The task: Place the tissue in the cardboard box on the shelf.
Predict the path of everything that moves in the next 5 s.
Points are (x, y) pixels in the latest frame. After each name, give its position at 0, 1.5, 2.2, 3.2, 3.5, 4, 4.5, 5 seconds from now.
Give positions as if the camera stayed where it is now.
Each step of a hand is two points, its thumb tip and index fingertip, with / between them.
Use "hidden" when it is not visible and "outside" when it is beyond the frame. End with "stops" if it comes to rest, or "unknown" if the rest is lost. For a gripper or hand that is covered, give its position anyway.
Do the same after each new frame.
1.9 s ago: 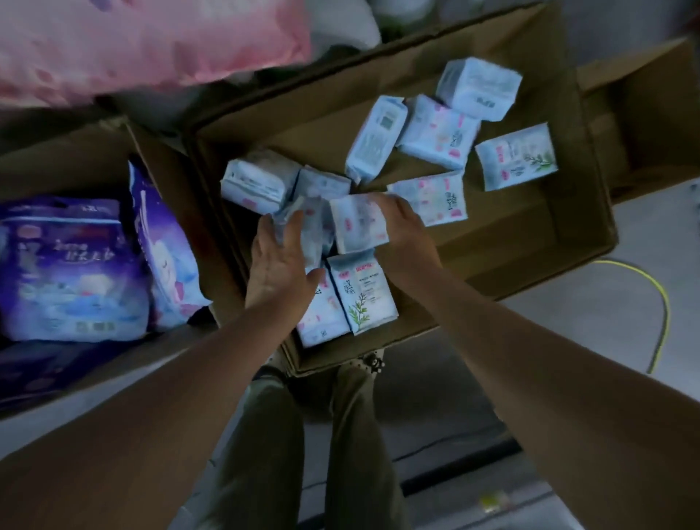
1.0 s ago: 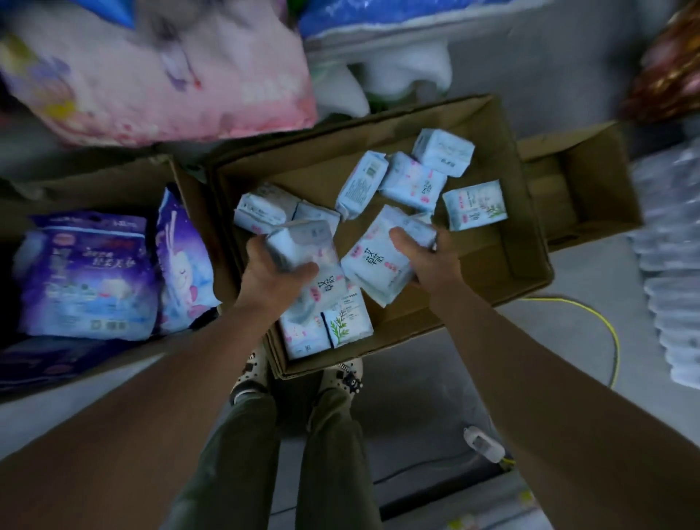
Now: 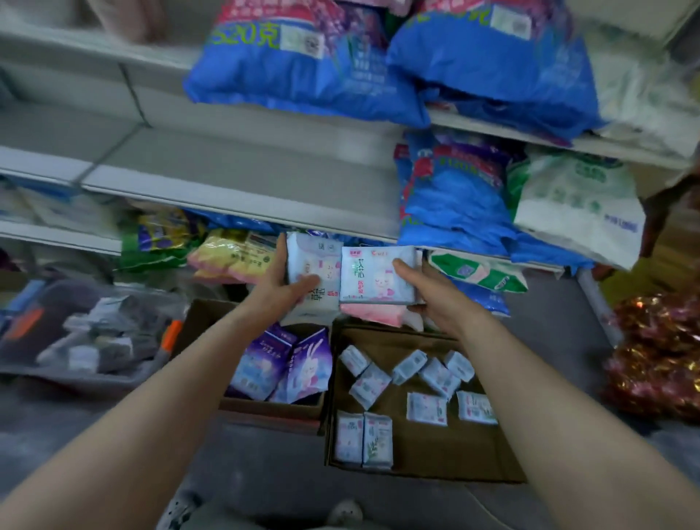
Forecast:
light blue tissue pack: (314, 268) outside outside outside outside outside outside hidden
light blue tissue pack: (378, 274) outside (15, 92) (8, 82) (8, 82) (8, 82) (8, 82) hidden
left hand: (316, 278)/(283, 235) outside outside outside outside outside outside (164, 240)/(184, 218)
right hand: (392, 262)/(391, 261) outside/(15, 126) (21, 106)/(46, 90) (10, 124)/(24, 114) (11, 125)/(29, 115) (21, 134)/(34, 114) (14, 141)/(31, 119) (188, 292)/(212, 259)

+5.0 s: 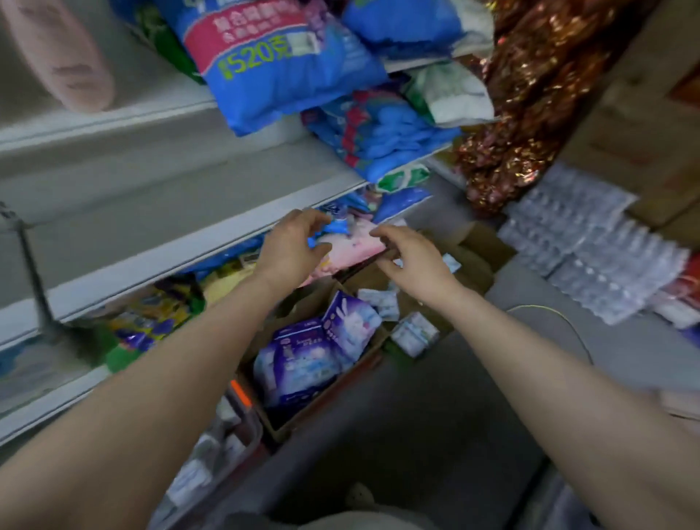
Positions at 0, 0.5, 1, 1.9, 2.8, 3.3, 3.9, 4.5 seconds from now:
light blue tissue pack: hidden (428, 288) (428, 288) (432, 285) (425, 281) (433, 294) (433, 293) (443, 237)
light blue tissue pack: (448, 263) (448, 263) (448, 263) (446, 266) (446, 276) (455, 281) (454, 280) (465, 220)
left hand: (324, 251)/(325, 226) (452, 249)/(453, 233) (457, 238)/(450, 233) (435, 292)/(421, 279) (427, 290)/(420, 276) (435, 304)/(419, 283) (437, 293)/(421, 291) (452, 233)/(431, 243)
right hand: (381, 265)/(373, 236) (496, 265)/(490, 243) (483, 249)/(473, 232) (444, 273)/(435, 258) (451, 280)/(444, 269) (451, 282)/(458, 267) (452, 278)/(459, 273) (463, 221)/(461, 214)

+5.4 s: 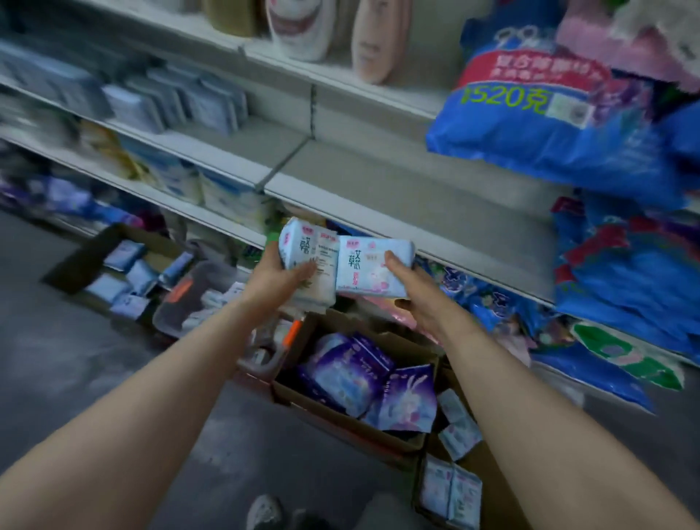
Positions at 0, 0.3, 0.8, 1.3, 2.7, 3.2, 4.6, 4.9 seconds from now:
light blue tissue pack: (310, 260) (219, 207) (125, 152) (80, 120) (112, 91) (133, 91) (138, 94) hidden
light blue tissue pack: (374, 267) (291, 220) (204, 145) (184, 111) (185, 102) (185, 102) (185, 102) hidden
left hand: (315, 265)/(292, 251) (236, 219)/(214, 211) (143, 164)/(124, 162) (106, 140)/(95, 141) (136, 119)/(143, 115) (144, 119)/(142, 117) (233, 169)/(242, 158) (341, 264)/(355, 246)
right hand: (383, 259)/(377, 262) (302, 224)/(306, 217) (212, 153)/(230, 145) (194, 128)/(214, 119) (162, 116)/(184, 117) (167, 123)/(189, 118) (264, 199)/(274, 182) (365, 309)/(385, 293)

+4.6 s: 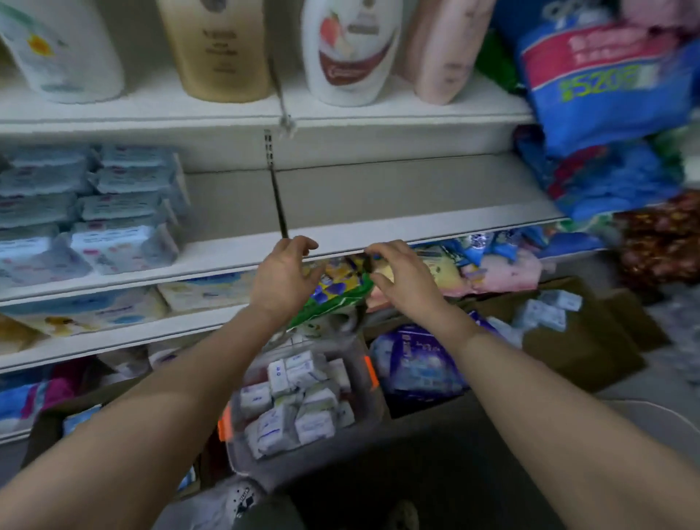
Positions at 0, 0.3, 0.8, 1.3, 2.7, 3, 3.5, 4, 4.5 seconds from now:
light blue tissue pack: hidden hidden (536, 390) (536, 390) (534, 385) (540, 381) (532, 386) (556, 359) (615, 327)
light blue tissue pack: hidden hidden (545, 381) (545, 381) (565, 361) (559, 361) (554, 367) (582, 352) (651, 313)
left hand: (321, 267)/(314, 248) (517, 299)/(512, 275) (655, 349)/(656, 331) (610, 350)/(601, 336) (539, 373)/(523, 362) (536, 356)/(520, 352) (548, 386)/(523, 377) (559, 336)/(541, 348) (625, 318)/(611, 318)
right hand: (377, 279)/(370, 255) (570, 325)/(566, 300) outside (643, 367)/(638, 350) (555, 363)/(567, 353) (558, 357)/(558, 351) (549, 371)/(557, 368) (580, 354)/(572, 355) (649, 312)/(631, 304)

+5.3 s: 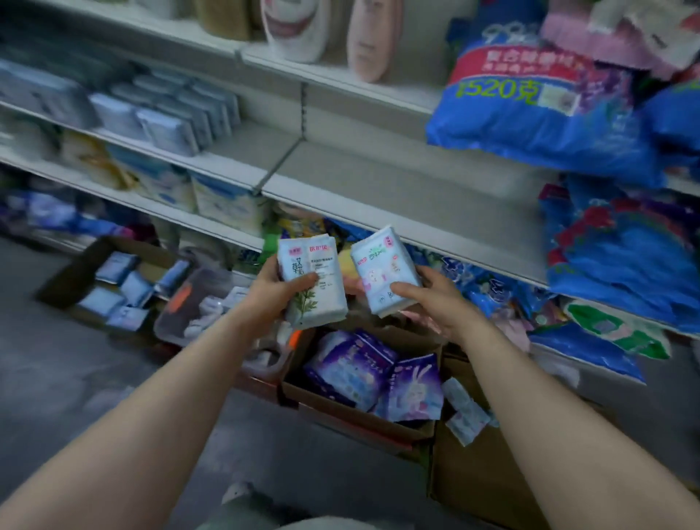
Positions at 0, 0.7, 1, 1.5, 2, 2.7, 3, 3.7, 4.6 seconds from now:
light blue tissue pack: (312, 281) (139, 175) (155, 158) (165, 142) (170, 119) (151, 122) (180, 120) (208, 126) (215, 111)
light blue tissue pack: (385, 270) (240, 166) (250, 152) (229, 133) (231, 125) stops
left hand: (315, 280)/(305, 264) (148, 179)/(143, 170) (165, 162)/(158, 158) (178, 164)/(163, 142) (160, 130)/(161, 109) (172, 144)/(182, 118) (175, 143)/(168, 138) (209, 155)/(207, 138) (235, 155)/(245, 142)
right hand: (390, 287)/(400, 271) (230, 167)/(250, 156) (245, 153)/(258, 137) (227, 127)/(240, 134) (204, 141)/(211, 132) (164, 145)/(185, 123) (203, 142)/(228, 138) (229, 160)/(247, 152) (268, 170)/(283, 148)

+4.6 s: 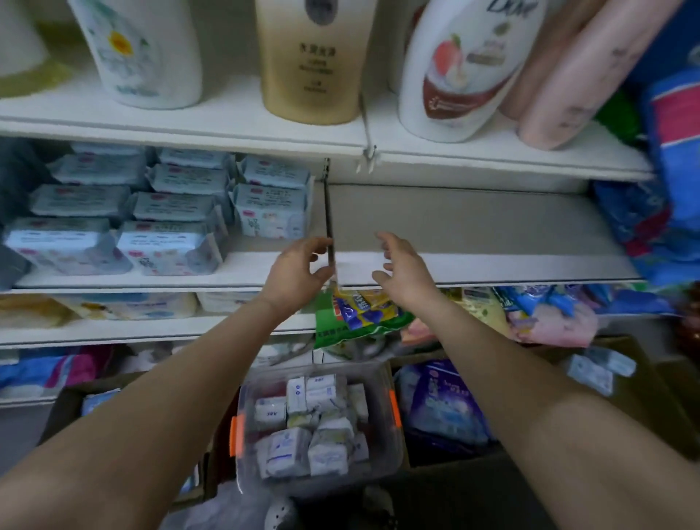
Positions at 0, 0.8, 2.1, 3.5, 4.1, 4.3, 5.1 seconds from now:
light blue tissue pack: hidden (546, 399) (546, 399) (560, 422) (583, 401) (612, 390) (652, 352)
light blue tissue pack: hidden (576, 373) (576, 373) (600, 417) (624, 404) (658, 394) outside
left hand: (330, 270)/(330, 243) outside (578, 415)/(569, 387) (578, 418)/(552, 408) (594, 396)/(582, 391) (627, 390)/(615, 379) outside/(659, 339)
right hand: (376, 272)/(378, 233) outside (612, 407)/(609, 391) (601, 418)/(607, 419) (638, 407)/(628, 404) (671, 406)/(657, 394) outside

